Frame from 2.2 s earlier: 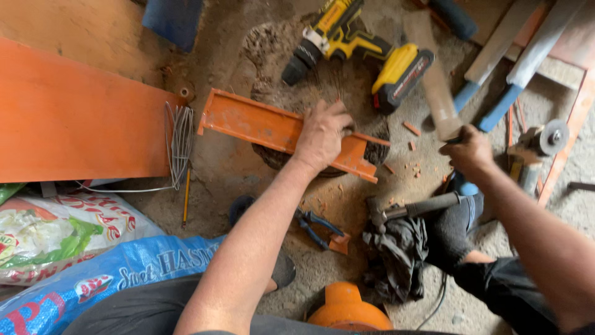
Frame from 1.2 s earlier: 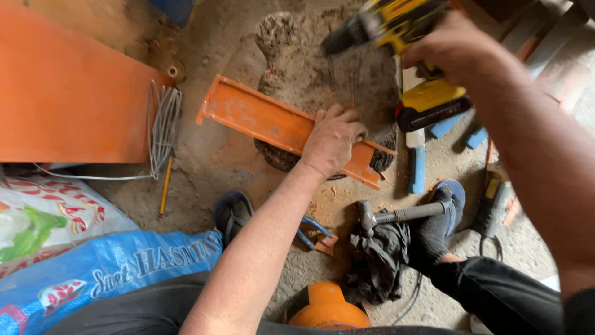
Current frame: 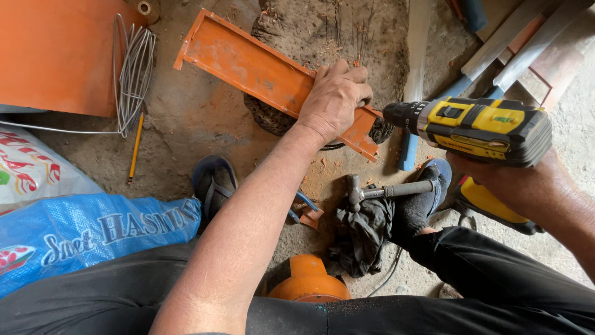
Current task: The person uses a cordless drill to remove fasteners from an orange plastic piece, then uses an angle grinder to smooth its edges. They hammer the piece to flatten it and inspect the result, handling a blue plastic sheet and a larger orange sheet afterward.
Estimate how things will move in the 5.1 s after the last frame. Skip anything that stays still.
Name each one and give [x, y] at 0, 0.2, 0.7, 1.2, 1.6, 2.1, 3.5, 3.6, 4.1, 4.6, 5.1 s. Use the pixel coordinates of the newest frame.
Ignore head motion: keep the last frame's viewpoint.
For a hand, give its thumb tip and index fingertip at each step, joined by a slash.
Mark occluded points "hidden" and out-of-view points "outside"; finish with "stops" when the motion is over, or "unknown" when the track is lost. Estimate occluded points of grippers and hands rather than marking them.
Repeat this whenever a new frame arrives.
yellow and black cordless drill: [483, 151] [481, 148] [478, 146] [465, 141] [474, 133] [467, 134] [463, 132] [463, 133] [459, 134] [456, 138] [456, 133]
left hand: [359, 101]/[362, 111] [361, 101]/[363, 111] [361, 101]/[362, 110] [369, 109]/[371, 109] stops
right hand: [453, 158]/[459, 139] [451, 156]/[457, 138] [452, 158]/[458, 138] [443, 156]/[446, 131] [450, 156]/[453, 133] [454, 157]/[456, 128] [451, 154]/[447, 123] [450, 155]/[448, 124] [450, 163]/[449, 133] [444, 162]/[440, 128] [454, 162]/[452, 131]

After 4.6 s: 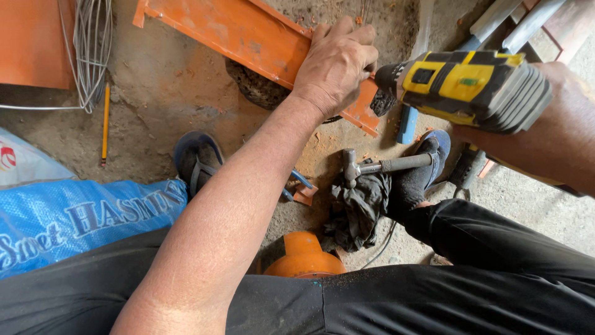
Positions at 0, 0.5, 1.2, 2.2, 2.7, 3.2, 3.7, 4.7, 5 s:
orange plastic channel piece: [258, 41] [258, 40] [259, 40] [262, 47] [261, 45] [256, 44] [256, 47] [268, 37] [269, 34]
yellow and black cordless drill: [465, 102] [464, 97] [456, 98] [530, 39] outside [409, 18] [430, 19] stops
left hand: [364, 70]/[365, 77] [368, 69]/[365, 74] [372, 68]/[365, 74] [362, 70]/[357, 73] [351, 70]/[361, 72] [359, 65]/[359, 63] [355, 59]/[360, 55] [362, 68]/[366, 68] [362, 70]/[371, 67]
right hand: [451, 131]/[449, 91] [461, 130]/[461, 95] [458, 130]/[458, 96] [491, 63]/[497, 48] outside [355, 29]/[353, 11] [304, 167]/[294, 160] [401, 86]/[401, 86] [386, 84]/[388, 78]

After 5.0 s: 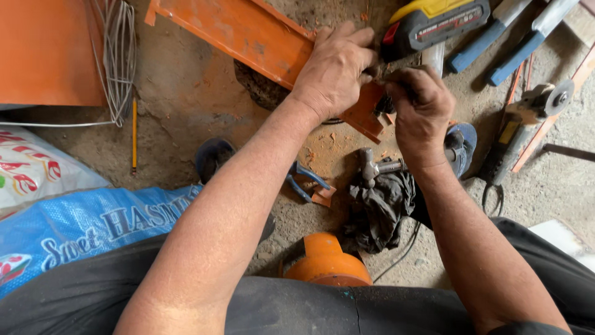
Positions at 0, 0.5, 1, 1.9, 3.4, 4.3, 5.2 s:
orange plastic channel piece: [274, 48] [271, 49] [272, 47] [277, 48] [291, 68] [271, 32] [265, 29]
ball-peen hammer: [394, 167] [394, 167] [394, 167] [394, 181] [412, 124] [425, 109] [396, 87]
left hand: [366, 76]/[375, 72] [358, 71]/[372, 72] [355, 67]/[372, 69] [364, 75]/[368, 71] [360, 94]/[359, 84] [346, 73]/[350, 66] [349, 66]/[349, 61]
right hand: [391, 89]/[392, 82] [384, 83]/[386, 77] [375, 80]/[380, 74] [383, 185]/[393, 174] [395, 130]/[404, 115] [408, 122]/[408, 113] [382, 92]/[387, 83]

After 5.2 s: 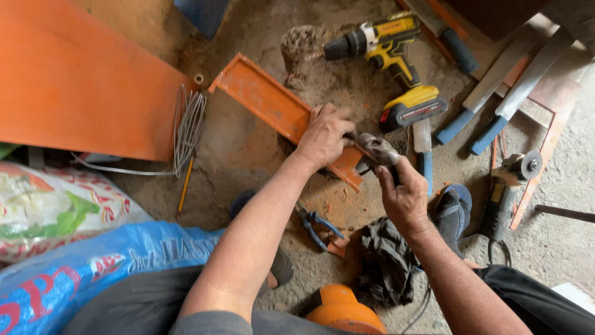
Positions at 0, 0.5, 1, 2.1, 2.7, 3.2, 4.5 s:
orange plastic channel piece: [290, 117] [289, 122] [297, 122] [312, 158] [344, 170] [274, 174] [317, 174]
yellow and black cordless drill: [392, 58] [392, 58] [392, 58] [392, 58] [392, 58] [392, 68] [459, 75]
ball-peen hammer: [387, 160] [386, 165] [400, 209] [393, 238] stops
left hand: [352, 144]/[352, 140] [350, 145]/[353, 139] [352, 146]/[359, 138] [370, 160]/[375, 161] [318, 141]/[316, 123] [237, 157]/[231, 139] [296, 154]/[293, 140]
right hand: [379, 164]/[382, 157] [377, 164]/[382, 153] [396, 214]/[400, 207] [405, 199]/[407, 195] [452, 114]/[462, 108] [395, 103]/[416, 90] [449, 89]/[476, 84]

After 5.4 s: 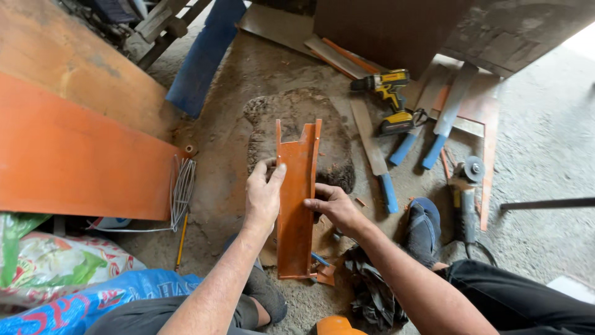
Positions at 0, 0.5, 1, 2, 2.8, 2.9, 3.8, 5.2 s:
orange plastic channel piece: [297, 197] [297, 183] [298, 170] [282, 181] [279, 172] [277, 172] [287, 168] [270, 167]
corded angle grinder: [467, 195] [467, 195] [464, 183] [428, 202] [398, 217] [399, 215] [392, 199] [381, 216]
left hand: [283, 166]/[284, 163] [287, 169]/[287, 159] [289, 163]/[285, 151] [297, 162]/[305, 155] [320, 184]/[309, 147] [322, 183]/[312, 145] [398, 259]/[378, 231] [316, 175]/[305, 144]
right hand: [305, 200]/[299, 192] [423, 154]/[430, 150] [448, 195]/[464, 185] [413, 207]/[417, 193] [419, 203]/[392, 202] [420, 198]/[393, 201] [409, 186]/[385, 192] [388, 192]/[379, 201]

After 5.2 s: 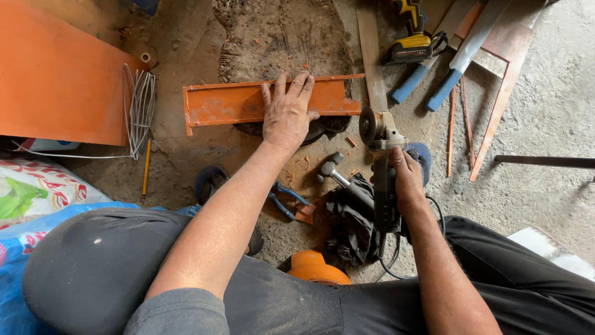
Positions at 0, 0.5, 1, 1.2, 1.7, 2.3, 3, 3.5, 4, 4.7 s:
left hand: [318, 117]/[311, 77] [318, 117]/[311, 76] [319, 117]/[311, 77] [317, 117]/[311, 78] [317, 119]/[309, 79] [317, 119]/[309, 80] [317, 117]/[309, 79] [318, 119]/[311, 80] [308, 123]/[326, 93] [303, 120]/[332, 96]

